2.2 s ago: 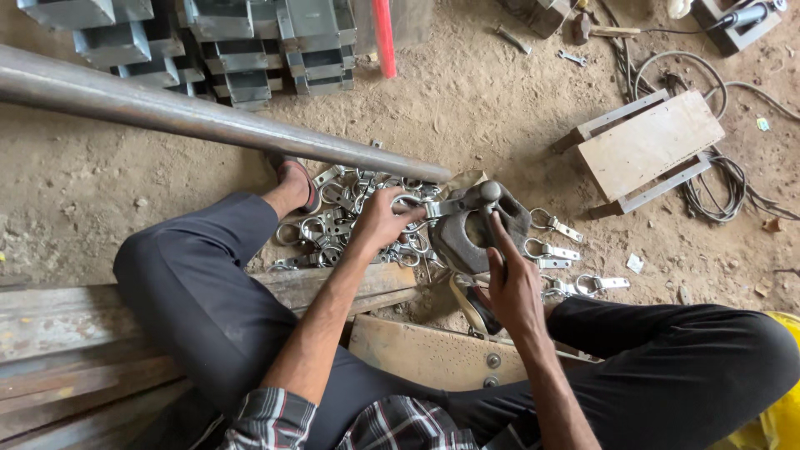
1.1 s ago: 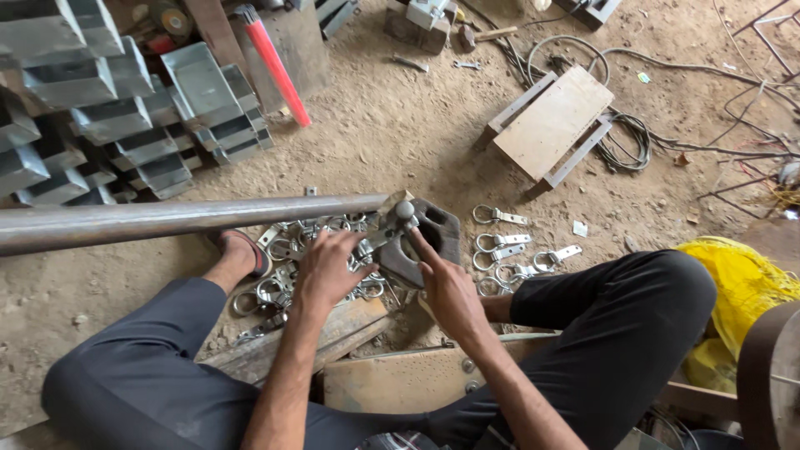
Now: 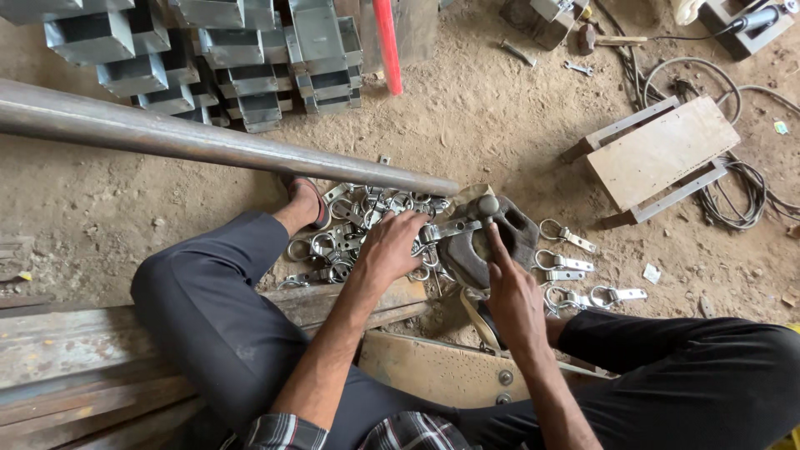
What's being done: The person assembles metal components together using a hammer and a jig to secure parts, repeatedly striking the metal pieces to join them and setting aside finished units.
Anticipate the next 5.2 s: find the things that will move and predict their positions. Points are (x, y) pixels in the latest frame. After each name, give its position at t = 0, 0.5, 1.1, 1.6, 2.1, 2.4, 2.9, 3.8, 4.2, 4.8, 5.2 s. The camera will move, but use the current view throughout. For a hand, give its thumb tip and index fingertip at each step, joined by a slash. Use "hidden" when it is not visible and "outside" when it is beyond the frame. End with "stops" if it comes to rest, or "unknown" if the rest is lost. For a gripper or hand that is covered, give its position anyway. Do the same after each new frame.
ball-peen hammer: (489, 222) (555, 211) (493, 231) (482, 239) (481, 239) (487, 240) (491, 233) (577, 220) (485, 251) (486, 230) (530, 237)
steel ring with two-hole strap: (438, 233) (439, 231) (439, 229) (437, 227) (437, 224) (436, 226) (431, 226) (431, 230) (429, 229) (424, 235) (426, 205)
left hand: (419, 260)/(425, 213) (416, 253)/(425, 212) (411, 250)/(424, 211) (409, 247)/(424, 208) (414, 255)/(427, 211) (415, 257)/(428, 214) (398, 244)/(416, 217) (400, 249)/(413, 224) (399, 253)/(413, 219) (404, 263)/(421, 223) (412, 246)/(407, 219)
right hand: (490, 265)/(494, 224) (537, 253)/(555, 214) (494, 266)/(500, 229) (483, 279)/(485, 237) (486, 282)/(496, 238) (492, 282)/(497, 242) (489, 271)/(498, 234) (545, 270)/(571, 234) (490, 288)/(495, 249) (494, 267)/(503, 226) (518, 275)/(529, 248)

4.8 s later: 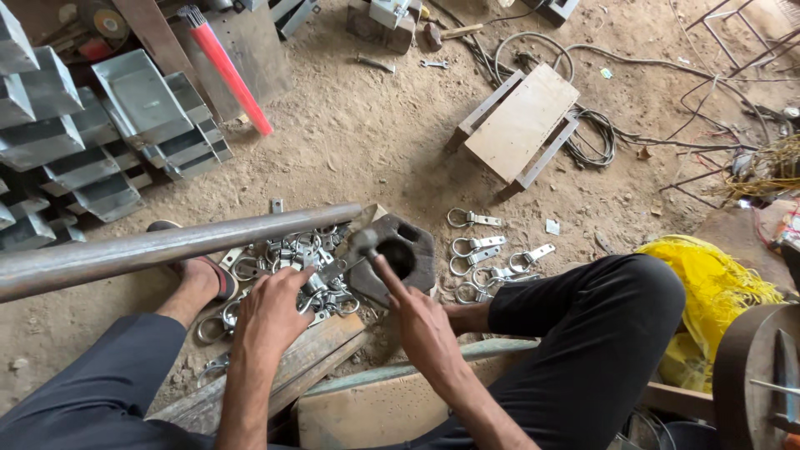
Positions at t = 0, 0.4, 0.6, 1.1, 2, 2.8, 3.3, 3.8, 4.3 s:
ball-peen hammer: (372, 257) (421, 247) (444, 236) (442, 236) (462, 240) (462, 245) (460, 249) (461, 248) (461, 235)
steel ring with two-hole strap: (320, 278) (312, 247) (289, 235) (336, 246) (341, 264) (355, 264) (348, 245) (373, 272) (365, 259)
hexagonal iron jig block: (391, 260) (391, 260) (391, 260) (393, 259) (415, 260) (422, 265) (420, 267) (416, 266) (401, 263)
left hand: (307, 314)/(312, 266) (309, 294)/(297, 267) (306, 277)/(304, 258) (347, 286)/(340, 277) (366, 305)/(363, 274) (371, 304)/(370, 284) (353, 299)/(372, 252) (364, 298)/(365, 277) (351, 274)/(340, 275)
right hand: (392, 291)/(387, 250) (421, 287)/(423, 259) (422, 276)/(442, 271) (420, 274)/(442, 267) (448, 278)/(464, 277) (451, 280)/(465, 267) (447, 283)/(458, 275) (445, 282)/(461, 280) (464, 268)/(472, 237)

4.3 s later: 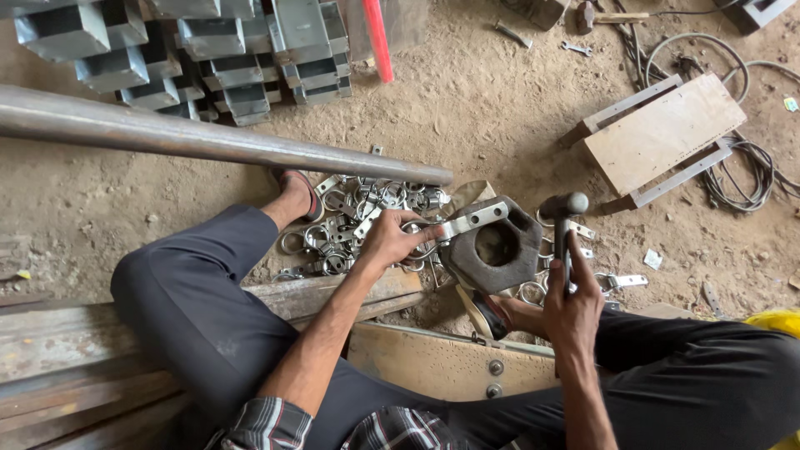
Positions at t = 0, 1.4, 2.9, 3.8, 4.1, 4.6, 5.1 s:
ball-peen hammer: (562, 230) (529, 235) (544, 223) (536, 235) (521, 242) (548, 245) (539, 241)
steel ring with two-hole strap: (452, 228) (450, 223) (469, 245) stops
left hand: (436, 237)/(423, 235) (440, 240)/(440, 223) (464, 255)/(444, 245) (464, 258)/(442, 248) (463, 259)/(443, 249) (459, 271)/(437, 255) (455, 267)/(447, 243)
right hand: (555, 264)/(573, 236) (522, 269)/(537, 236) (537, 266)/(551, 229) (530, 276)/(544, 239) (520, 291)/(530, 247) (535, 281)/(556, 247) (527, 279)/(550, 243)

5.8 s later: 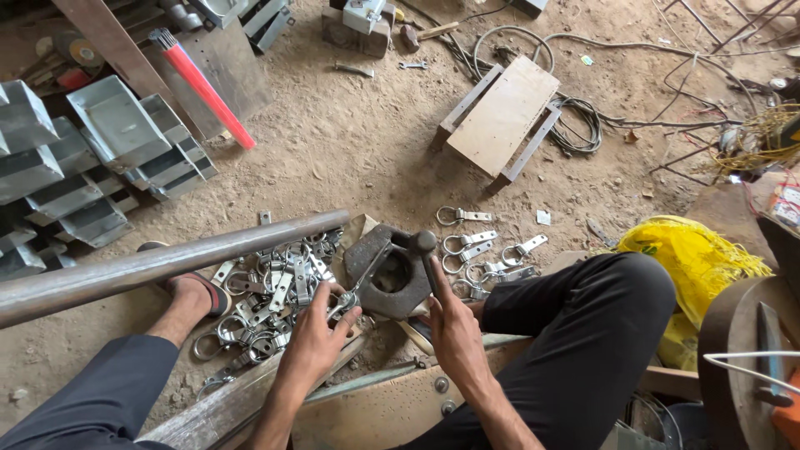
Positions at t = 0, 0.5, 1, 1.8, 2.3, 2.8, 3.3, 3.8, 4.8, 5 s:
ball-peen hammer: (428, 260) (430, 262) (428, 259) (382, 265) (399, 252) (419, 229) (406, 249) (380, 260) (372, 261) (382, 255)
steel ring with two-hole strap: (358, 285) (347, 278) (338, 280) (341, 281) (345, 275) (345, 274) (340, 275) (335, 275) stops
left hand: (358, 310)/(344, 299) (349, 302)/(333, 282) (340, 297)/(328, 272) (348, 297)/(334, 273) (346, 296)/(334, 274) (348, 295)/(334, 273) (341, 300)/(326, 276) (302, 322)/(319, 271) (292, 302)/(297, 269) (301, 311)/(298, 273)
right hand: (434, 303)/(439, 256) (435, 307)/(440, 259) (432, 301)/(434, 259) (396, 303)/(384, 267) (405, 293)/(402, 255) (432, 276)/(433, 236) (411, 286)/(407, 250) (396, 294)/(390, 254) stops

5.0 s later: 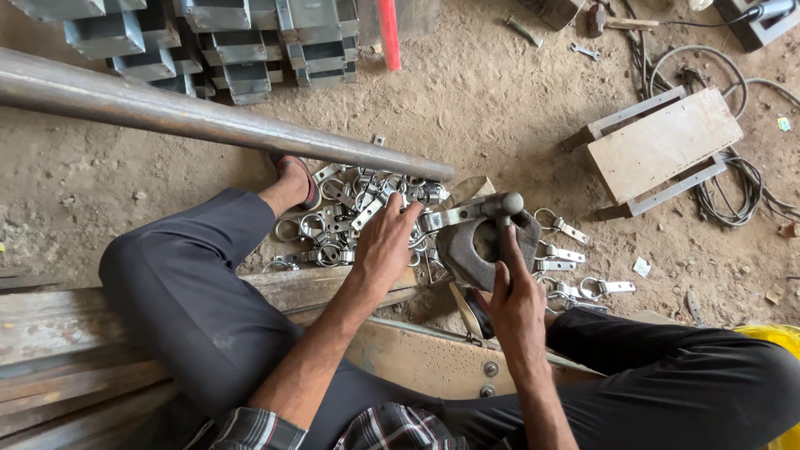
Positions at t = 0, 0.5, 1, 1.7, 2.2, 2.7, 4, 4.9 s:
ball-peen hammer: (506, 225) (544, 222) (509, 231) (504, 219) (510, 219) (518, 232) (517, 233) (537, 237)
left hand: (396, 241)/(410, 206) (409, 250)/(415, 208) (410, 249)/(416, 202) (416, 248)/(417, 204) (430, 244)/(429, 205) (444, 248)/(431, 211) (429, 234)/(428, 200) (446, 239)/(435, 223)
right hand: (497, 266)/(510, 227) (529, 267)/(546, 232) (498, 270)/(509, 231) (502, 260)/(511, 220) (502, 261)/(515, 223) (513, 269)/(526, 234) (514, 273)/(527, 237) (523, 271)/(543, 236)

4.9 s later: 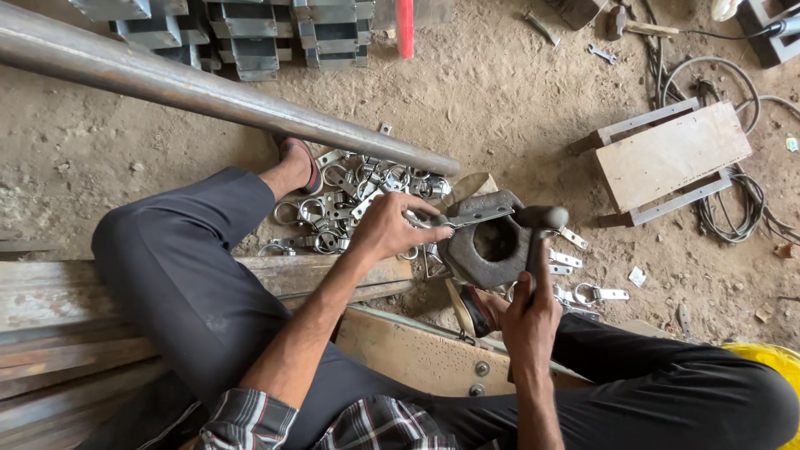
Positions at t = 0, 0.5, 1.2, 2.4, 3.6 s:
ball-peen hammer: (539, 241) (526, 236) (527, 235) (539, 223) (555, 221)
steel ring with two-hole strap: (452, 221) (450, 220) (451, 203) (449, 217) (445, 205)
left hand: (446, 237)/(436, 219) (437, 222)/(421, 218) (423, 198)/(409, 230) (430, 201)/(405, 203) (418, 191)/(406, 195)
right hand: (522, 275)/(545, 241) (514, 274)/(533, 237) (515, 270)/(534, 234) (528, 263)/(551, 229) (537, 268)/(563, 230)

